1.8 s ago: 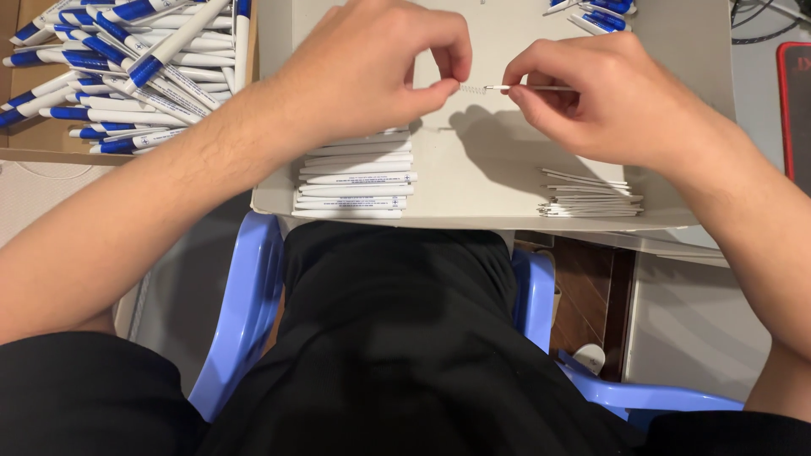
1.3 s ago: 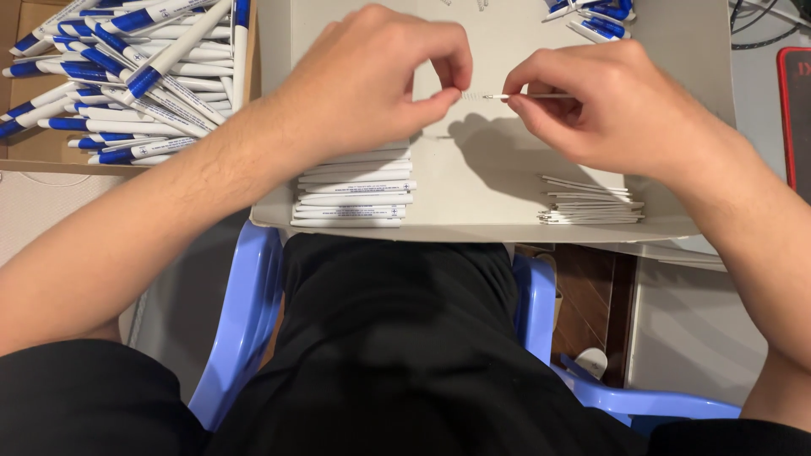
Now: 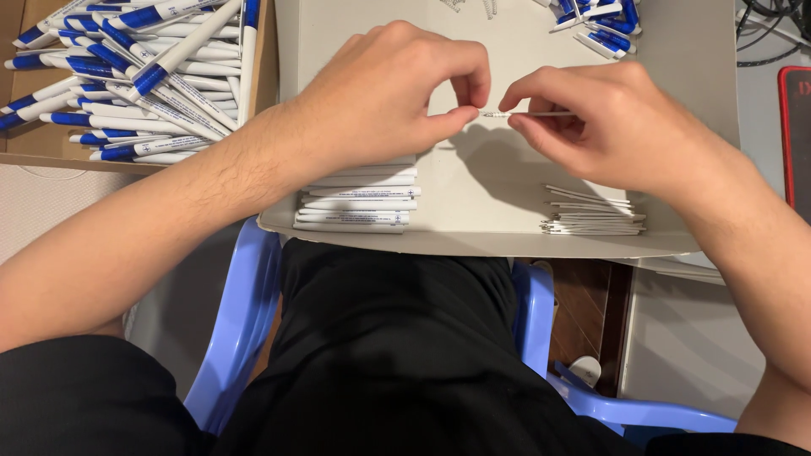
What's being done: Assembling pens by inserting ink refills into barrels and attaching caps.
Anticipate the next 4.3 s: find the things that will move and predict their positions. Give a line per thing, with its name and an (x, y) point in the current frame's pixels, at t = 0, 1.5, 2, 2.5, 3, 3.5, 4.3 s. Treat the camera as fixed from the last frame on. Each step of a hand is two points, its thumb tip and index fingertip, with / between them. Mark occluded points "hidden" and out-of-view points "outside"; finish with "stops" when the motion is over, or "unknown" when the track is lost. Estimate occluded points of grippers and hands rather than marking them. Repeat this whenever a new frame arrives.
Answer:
thin white ink refill: (532, 114) (529, 100) (512, 110) hidden hidden hidden hidden
white pen barrel: hidden (444, 107) (451, 117) (460, 91) (448, 84) (446, 83) (422, 33)
left hand: (462, 103)/(471, 109) (450, 112)/(447, 100) (458, 125)/(458, 110) (453, 107)/(480, 62) (446, 101)/(466, 67) (442, 92)/(462, 58) (417, 42)/(426, 14)
right hand: (522, 120)/(511, 111) (530, 98)/(519, 96) (533, 108)/(500, 100) (563, 68)/(536, 85) (550, 123)/(553, 135) (585, 53)/(574, 31) (571, 182)/(578, 198)

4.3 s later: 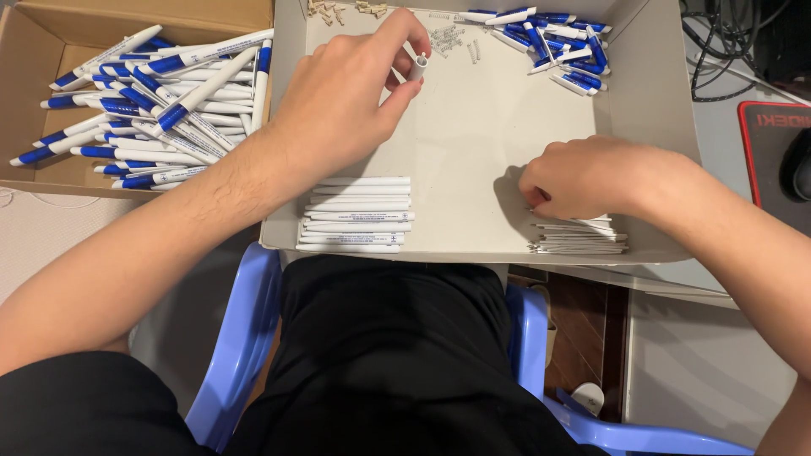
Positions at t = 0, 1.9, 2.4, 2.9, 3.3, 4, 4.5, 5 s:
white pen barrel: (414, 73) (367, 55) (369, 57) (381, 48) (434, 88) (463, 94) (460, 86) (448, 80)
left hand: (410, 81)/(417, 58) (365, 47)/(363, 38) (367, 49)/(362, 45) (386, 45)/(377, 55) (423, 97)/(439, 80) (468, 106)/(467, 93) (466, 98)/(466, 82) (467, 84)/(463, 78)

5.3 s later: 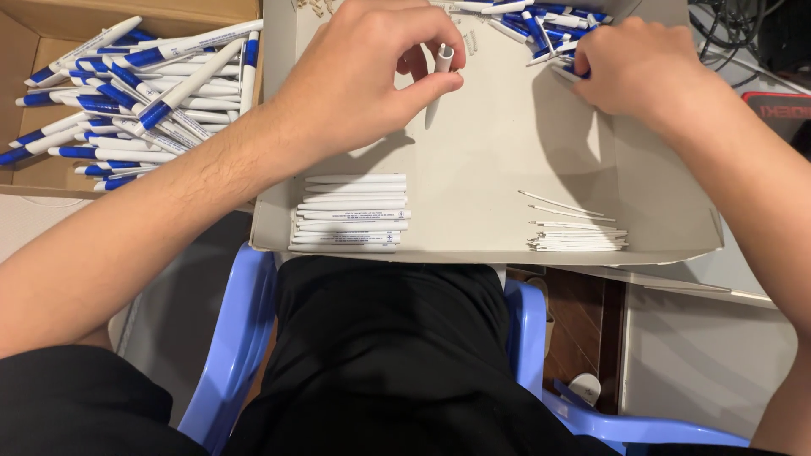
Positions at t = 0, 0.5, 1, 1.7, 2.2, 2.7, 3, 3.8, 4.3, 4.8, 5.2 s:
white pen barrel: (438, 79) (441, 82) (445, 105) (452, 111) (451, 114) (451, 113) (452, 112) (451, 116) (434, 113) stops
blue pen cap with white clip: (570, 72) (559, 86) (479, 132) (478, 127) (478, 123) (478, 126) (479, 120) (481, 117) (492, 105) (495, 102) (492, 108)
left hand: (455, 78)/(451, 75) (460, 86)/(453, 77) (468, 101)/(463, 94) (470, 116)/(464, 113) (467, 121)/(472, 119) (468, 124)/(462, 119) (472, 124)/(476, 111) (463, 120)/(477, 121) (461, 114)/(450, 80) (458, 116)/(469, 103) (458, 130)/(469, 109)
right hand: (585, 82)/(589, 81) (567, 87)/(571, 89) (475, 148)/(491, 131) (474, 146)/(487, 128) (475, 143)/(488, 128) (475, 147)/(487, 130) (473, 140)/(487, 125) (477, 135)/(482, 125) (487, 122)/(492, 107) (492, 121)/(492, 104) (487, 128)/(485, 111)

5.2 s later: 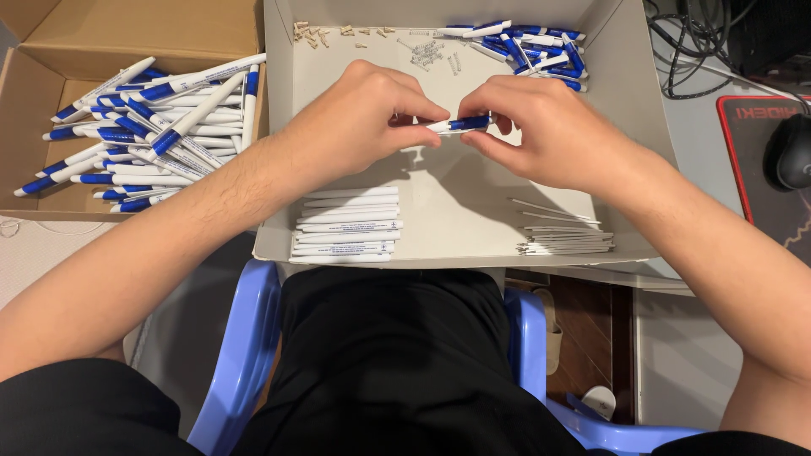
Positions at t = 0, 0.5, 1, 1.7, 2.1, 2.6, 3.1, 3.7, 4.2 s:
left hand: (440, 144)/(449, 124) (445, 145)/(449, 129) (452, 125)/(469, 112) (456, 125)/(449, 131) (449, 139)/(453, 129) (458, 129)/(435, 141) (449, 112)/(449, 118) (454, 131)/(446, 136) (454, 146)/(458, 115)
right hand: (467, 140)/(464, 125) (462, 137)/(454, 124) (475, 97)/(484, 140) (471, 123)/(472, 123) (471, 116)/(480, 141) (474, 106)/(513, 148) (472, 116)/(470, 113) (470, 112)/(486, 142) (475, 110)/(486, 147)

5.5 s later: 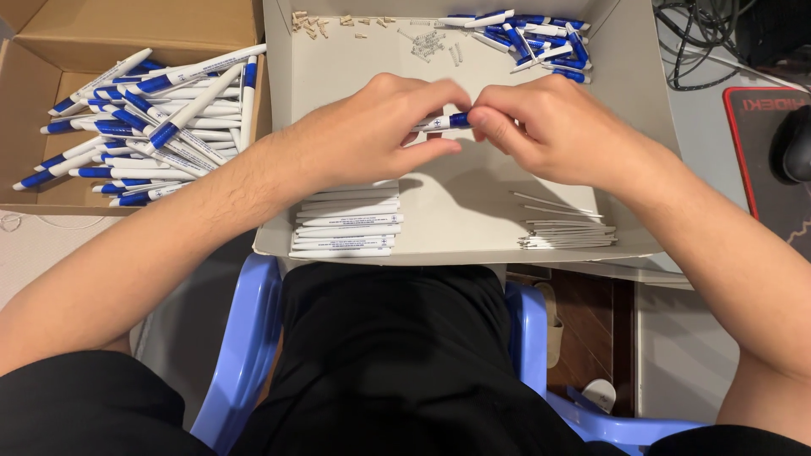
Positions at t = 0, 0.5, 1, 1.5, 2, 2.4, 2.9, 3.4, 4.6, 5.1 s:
white pen barrel: (424, 125) (428, 123) (427, 122) (426, 125) (431, 103) (431, 106) (436, 98) (172, 32) hidden hidden
blue pen cap with white clip: (461, 120) (469, 119) (467, 118) (467, 125) (477, 99) (470, 107) (475, 98) hidden hidden hidden
thin white ink refill: (555, 204) (555, 204) (555, 204) (555, 204) (555, 204) (555, 204) (555, 204) (555, 204) (515, 168) (513, 140)
left hand: (455, 146)/(458, 123) (450, 127)/(457, 124) (454, 129)/(446, 135) (451, 139)/(458, 114) (443, 122)/(453, 98) (431, 116)/(417, 126) (427, 105)/(455, 89) outside/(134, 15) (207, 42)/(214, 42) (408, 64)/(416, 58)
right hand: (476, 116)/(487, 140) (473, 132)/(476, 121) (468, 132)/(473, 116) (479, 109)/(495, 147) (479, 107)/(485, 107) (483, 97)/(513, 146) (486, 87)/(510, 139) (492, 191)/(537, 189) (519, 173)/(531, 172) (505, 146)/(506, 140)

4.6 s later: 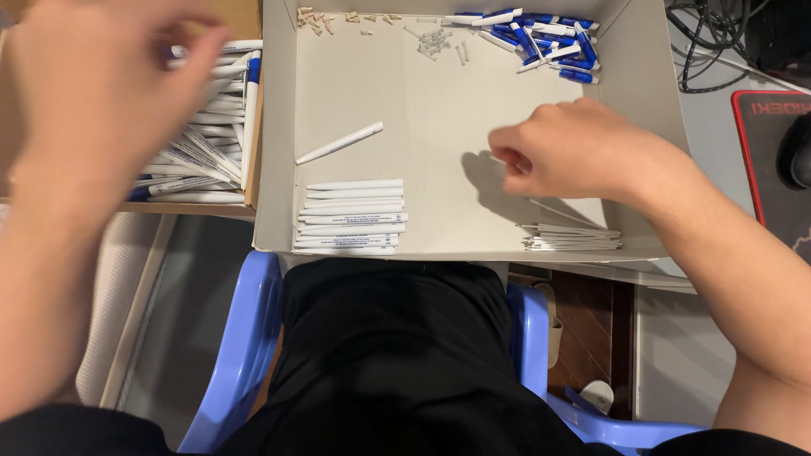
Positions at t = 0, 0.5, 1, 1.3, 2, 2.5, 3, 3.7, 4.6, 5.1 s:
thin white ink refill: (522, 166) (521, 138) (520, 136) (521, 136) (522, 128) (522, 127) (522, 130) (518, 132) (496, 139) (495, 141)
left hand: (210, 32)/(217, 32) (413, 58)/(422, 53) (414, 59)/(411, 65) (400, 63)/(414, 72) (415, 48)/(425, 51) (414, 43)/(422, 51) (415, 48)/(394, 49) (335, 82)/(344, 93) (401, 149)/(391, 156) (407, 149)/(400, 155)
right hand: (525, 172)/(538, 171) (512, 143)/(512, 138) (511, 139)/(512, 133) (511, 138)/(513, 133) (514, 129)/(514, 125) (513, 126)/(512, 124) (512, 129)/(512, 125) (511, 133)/(509, 129) (490, 143)/(483, 139) (488, 145)/(482, 142)

